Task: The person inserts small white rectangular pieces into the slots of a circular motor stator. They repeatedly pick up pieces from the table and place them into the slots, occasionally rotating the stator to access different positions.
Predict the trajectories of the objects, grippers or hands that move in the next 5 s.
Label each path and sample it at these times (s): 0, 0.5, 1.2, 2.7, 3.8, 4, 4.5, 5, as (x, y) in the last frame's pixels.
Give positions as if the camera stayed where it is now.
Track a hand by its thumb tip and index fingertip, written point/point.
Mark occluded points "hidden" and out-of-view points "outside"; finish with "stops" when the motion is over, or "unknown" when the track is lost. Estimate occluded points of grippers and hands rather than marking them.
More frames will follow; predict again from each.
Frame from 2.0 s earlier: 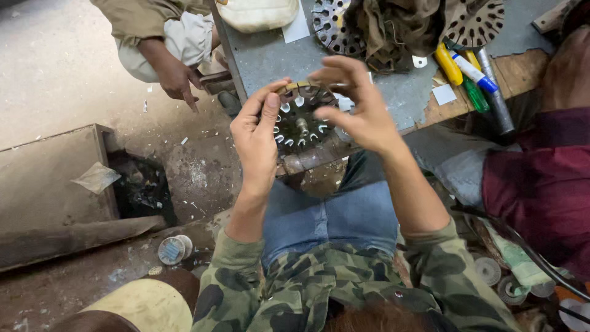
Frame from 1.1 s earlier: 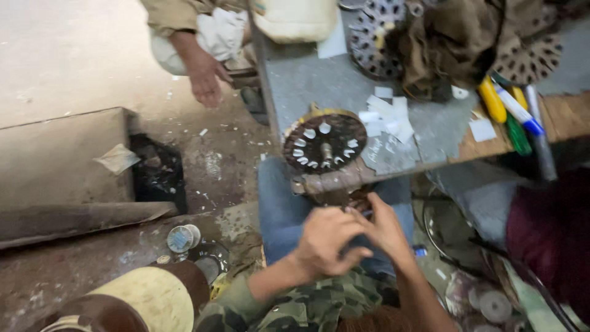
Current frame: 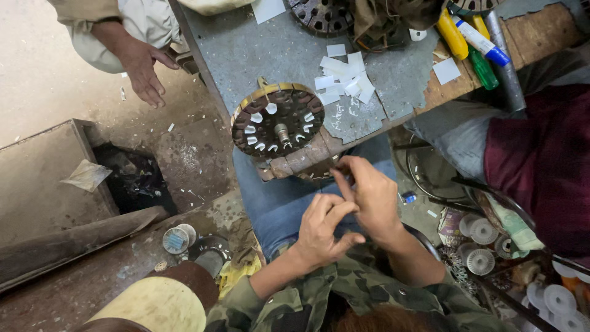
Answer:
yellow-rimmed stator with white slot liners: (277, 121) (277, 121) (277, 121) (277, 121) (277, 121) (277, 121) (285, 117) (292, 130)
small white insulation piece: hidden hidden hidden (318, 188) (339, 177) (342, 167) (335, 140) (302, 135)
left hand: (366, 239)/(352, 205) (367, 248)/(354, 207) (354, 237)/(344, 211) (312, 194)/(308, 187) (280, 142)/(272, 137) (263, 78)/(246, 49) (265, 111)/(266, 94) (284, 149)/(278, 132)
right hand: (333, 173)/(342, 162) (331, 161)/(346, 156) (331, 115)/(329, 105) (325, 189)/(323, 180) (344, 178)/(349, 170) (347, 170)/(353, 161) (340, 145)/(345, 131) (306, 137)/(309, 127)

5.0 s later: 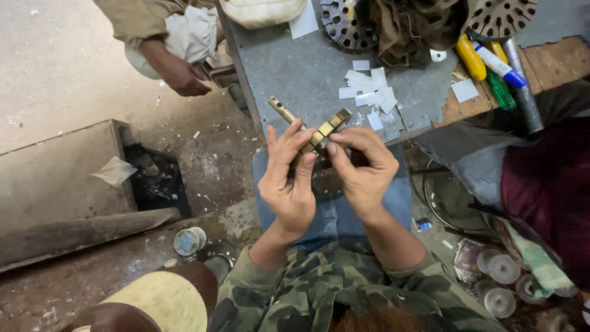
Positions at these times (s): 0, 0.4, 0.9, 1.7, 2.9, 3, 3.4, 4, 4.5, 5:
yellow-rimmed stator with white slot liners: (321, 136) (324, 140) (331, 148) (341, 161) (309, 125) (308, 124) (306, 124) (313, 122) (302, 126) (302, 126)
small white insulation piece: (328, 143) (335, 146) (343, 153) hidden (306, 113) (306, 113) (305, 108) (336, 112) (297, 112) (297, 112)
left hand: (312, 152)/(309, 136) (317, 159)/(310, 142) (324, 164)/(319, 147) (328, 176)/(327, 156) (288, 110)/(292, 97) (291, 111)/(293, 98) (297, 109)/(291, 90) (307, 109)/(296, 89) (270, 129)/(243, 113) (330, 272)/(302, 268)
right hand: (331, 145)/(336, 136) (330, 149)/(339, 146) (337, 157)/(349, 155) (337, 174)/(368, 125) (315, 117)/(333, 72) (314, 116)/(329, 69) (323, 118)/(335, 78) (376, 135)/(380, 120) (383, 162)/(372, 151) (369, 168)/(369, 160)

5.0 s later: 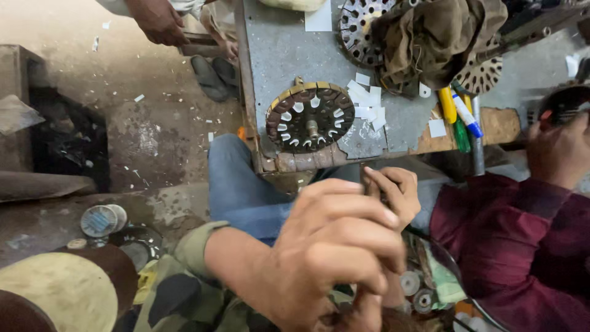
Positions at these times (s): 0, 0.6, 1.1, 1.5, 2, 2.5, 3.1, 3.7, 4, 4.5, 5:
yellow-rimmed stator with white slot liners: (310, 117) (310, 117) (310, 117) (310, 117) (310, 117) (311, 124) (329, 140) (339, 159) (343, 161) (337, 152) (337, 151)
small white insulation piece: hidden (341, 198) (344, 196) (333, 196) (333, 197) (375, 171) (347, 152) (354, 162) hidden hidden hidden
left hand: (382, 273)/(382, 266) (335, 202)/(333, 192) (335, 197)/(335, 187) (326, 201)/(326, 192) (325, 198)/(322, 193) (332, 89)/(332, 85) (332, 143)/(333, 129) (347, 174)/(344, 153) (346, 174)/(344, 153) (343, 159)/(345, 140) (336, 157)/(339, 140)
right hand: (366, 176)/(370, 169) (344, 199)/(352, 192) (341, 198)/(349, 190) (339, 202)/(339, 192) (340, 210)/(341, 198) (374, 176)/(385, 165) (344, 159)/(356, 149) (346, 166)/(358, 165) (335, 174)/(363, 163) (343, 163)/(377, 126) (341, 163)/(381, 134)

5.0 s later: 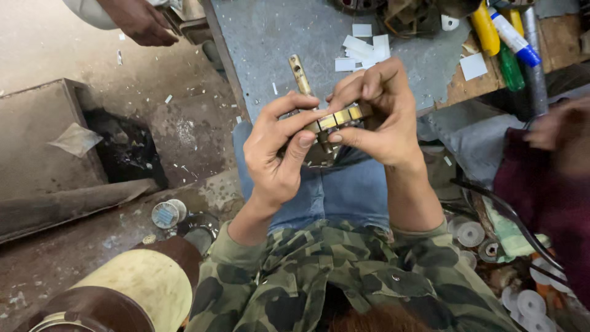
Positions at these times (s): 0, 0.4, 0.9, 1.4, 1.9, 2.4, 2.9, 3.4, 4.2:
yellow-rimmed stator with white slot liners: (332, 121) (321, 108) (316, 102) (316, 97) (308, 97) (306, 101) (289, 97) (421, 245) (543, 227)
left hand: (313, 133)/(316, 112) (294, 91)/(301, 78) (293, 77)/(302, 65) (292, 76)/(303, 63) (305, 82)/(290, 53) (290, 83)/(288, 62) (257, 80)/(272, 67) (426, 267)/(431, 243) (529, 246)/(543, 228)
right hand: (331, 135)/(371, 93) (316, 104)/(358, 67) (316, 90)/(349, 48) (316, 91)/(347, 44) (382, 108)/(398, 94) (382, 116)/(391, 111) (387, 167)/(393, 161) (466, 198)/(501, 195) (551, 212)/(530, 220)

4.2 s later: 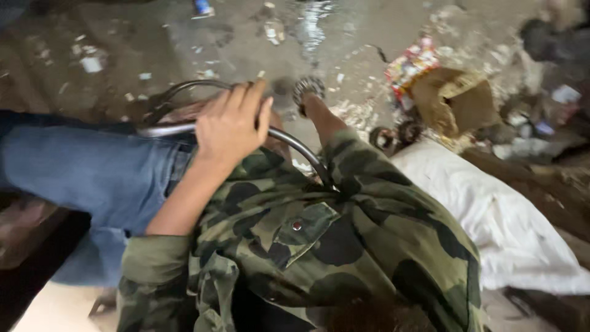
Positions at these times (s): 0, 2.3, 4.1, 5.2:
left hand: (267, 100)/(259, 79) outside outside outside
right hand: (297, 77)/(292, 92) outside unknown

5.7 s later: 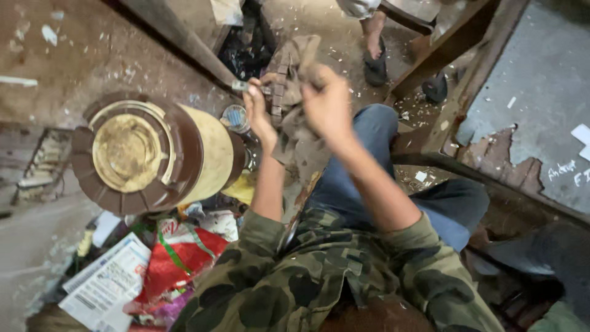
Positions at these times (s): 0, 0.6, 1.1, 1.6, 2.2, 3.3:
bare grey slotted stator: (279, 88) (276, 99) (277, 109) (285, 109) (292, 130) (266, 122)
olive-brown rag: (301, 106) (314, 86) (296, 94) (323, 68) (315, 99) (329, 122)
left hand: (250, 89)/(258, 83) (257, 101)/(269, 88) (251, 96)/(264, 87) (260, 98)/(281, 88) (283, 115)/(275, 88) (232, 108)/(264, 89)
right hand: (311, 94)/(309, 83) (330, 100)/(320, 85) (299, 126)/(298, 112) (331, 91)/(331, 78) (311, 113)/(305, 114) (328, 140)/(318, 124)

